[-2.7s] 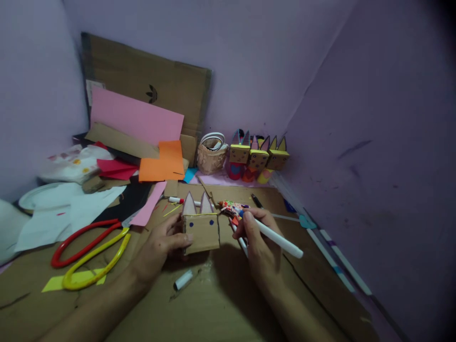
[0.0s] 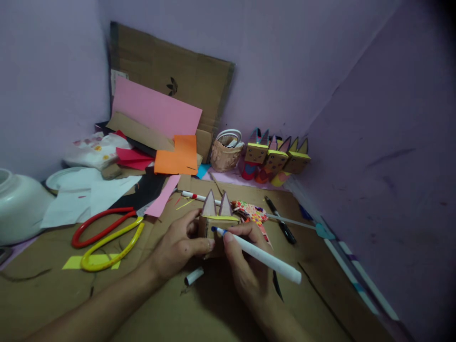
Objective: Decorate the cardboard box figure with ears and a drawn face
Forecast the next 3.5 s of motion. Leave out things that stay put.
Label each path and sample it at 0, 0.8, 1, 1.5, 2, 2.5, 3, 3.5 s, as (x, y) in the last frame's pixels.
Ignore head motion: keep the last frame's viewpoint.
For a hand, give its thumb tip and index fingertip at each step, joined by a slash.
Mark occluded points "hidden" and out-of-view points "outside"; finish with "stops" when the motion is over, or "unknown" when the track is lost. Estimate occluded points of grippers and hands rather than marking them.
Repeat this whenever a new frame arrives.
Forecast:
cardboard box figure with ears: (218, 234) (218, 234) (218, 234) (218, 233) (217, 232) (209, 217) (213, 226) (213, 226)
white marker with blue tip: (259, 255) (257, 257) (258, 257) (266, 258) (311, 239) (285, 233) (289, 233) (283, 254)
white marker cap: (194, 276) (194, 276) (194, 276) (194, 276) (194, 276) (194, 276) (195, 274) (202, 243)
left hand: (219, 244)/(220, 212) (217, 245)/(218, 212) (217, 244)/(218, 214) (217, 245)/(218, 212) (211, 240)/(211, 206) (203, 218)/(200, 208) (198, 289)/(191, 291) (205, 250)/(205, 254)
right hand: (227, 234)/(225, 238) (222, 238)/(221, 239) (223, 238)/(222, 240) (232, 238)/(232, 242) (279, 208)/(270, 216) (262, 214)/(253, 213) (269, 219)/(251, 219) (256, 241)/(251, 256)

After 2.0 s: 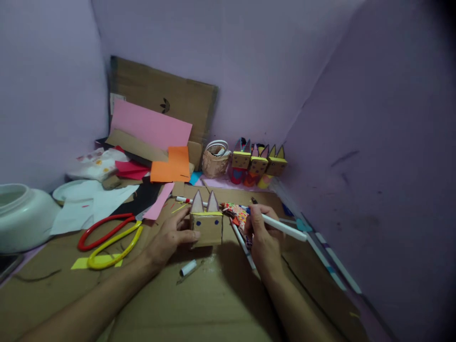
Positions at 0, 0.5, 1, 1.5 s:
cardboard box figure with ears: (207, 228) (200, 217) (202, 222) (202, 222)
white marker with blue tip: (278, 226) (261, 225) (263, 223) (255, 238)
white marker cap: (188, 269) (188, 269) (190, 267) (194, 239)
left hand: (202, 234)/(202, 208) (194, 217)/(193, 211) (192, 277)/(185, 278) (196, 243)/(197, 246)
right hand: (253, 203)/(249, 212) (242, 210)/(237, 211) (246, 212)/(234, 215) (235, 230)/(233, 243)

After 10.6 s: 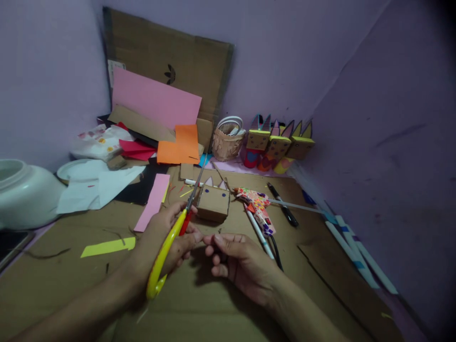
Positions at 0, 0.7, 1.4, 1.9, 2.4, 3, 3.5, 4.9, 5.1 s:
scissors with red and yellow handles: (184, 215) (176, 209) (166, 205) (164, 201) (162, 201) (155, 193) (159, 196) (168, 202) (169, 202)
left hand: (202, 235)/(197, 216) (195, 227)/(191, 209) (186, 221)/(184, 202) (181, 217)/(179, 201) (180, 217)/(177, 199) (176, 210)/(169, 190) (176, 212)/(172, 193) (173, 215)/(171, 196) (172, 214)/(172, 196)
right hand: (212, 237)/(203, 242) (210, 242)/(213, 248) (213, 246)/(206, 238) (230, 232)/(223, 229) (225, 251)/(224, 255) (216, 295)/(217, 247) (226, 265)/(217, 256) outside (223, 263)/(214, 262)

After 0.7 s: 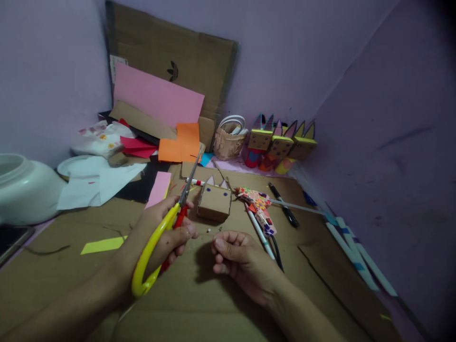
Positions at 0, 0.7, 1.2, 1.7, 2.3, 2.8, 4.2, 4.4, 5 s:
scissors with red and yellow handles: (178, 207) (168, 203) (166, 199) (164, 199) (157, 191) (160, 194) (169, 200) (171, 200) (175, 201)
left hand: (197, 226)/(192, 207) (188, 220)/(185, 200) (183, 215)/(181, 199) (182, 215)/(179, 197) (178, 208)/(170, 188) (177, 211)/(173, 191) (175, 213)/(172, 194) (173, 212)/(173, 194) (172, 216)/(176, 195)
right hand: (212, 241)/(214, 247) (214, 245)/(207, 237) (231, 232)/(224, 228) (226, 250)/(225, 254) (216, 294)/(218, 246) (227, 264)/(218, 255) outside (225, 263)/(216, 261) (217, 231)/(214, 234)

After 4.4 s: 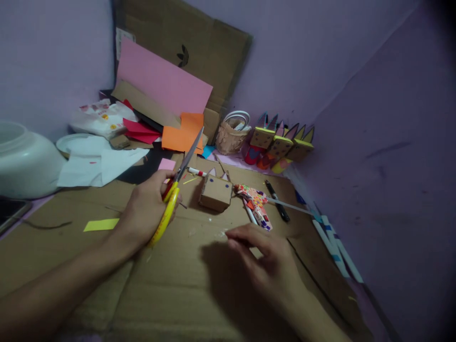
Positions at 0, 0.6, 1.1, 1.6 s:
scissors with red and yellow handles: (175, 186) (180, 188) (177, 192) (187, 214)
tiny white scrap: (210, 219) (218, 219) (227, 219) (207, 228)
left hand: (177, 197)/(177, 180) (176, 202)/(180, 182) (188, 200)/(184, 183) (201, 222)/(198, 201)
right hand: (225, 245)/(217, 243) (215, 219)/(211, 222) (224, 219)/(227, 226) (209, 230)/(201, 233)

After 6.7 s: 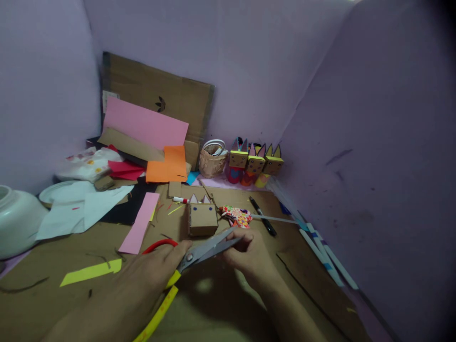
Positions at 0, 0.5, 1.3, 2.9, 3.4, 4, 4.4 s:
left hand: (168, 272)/(194, 248) (159, 274)/(185, 245) (155, 272)/(181, 247) unknown
right hand: (220, 252)/(217, 255) (232, 247)/(229, 247) (216, 255)/(207, 245) (220, 238)/(219, 238) (220, 239)/(221, 239) (223, 246)/(223, 239) (225, 243)/(224, 239)

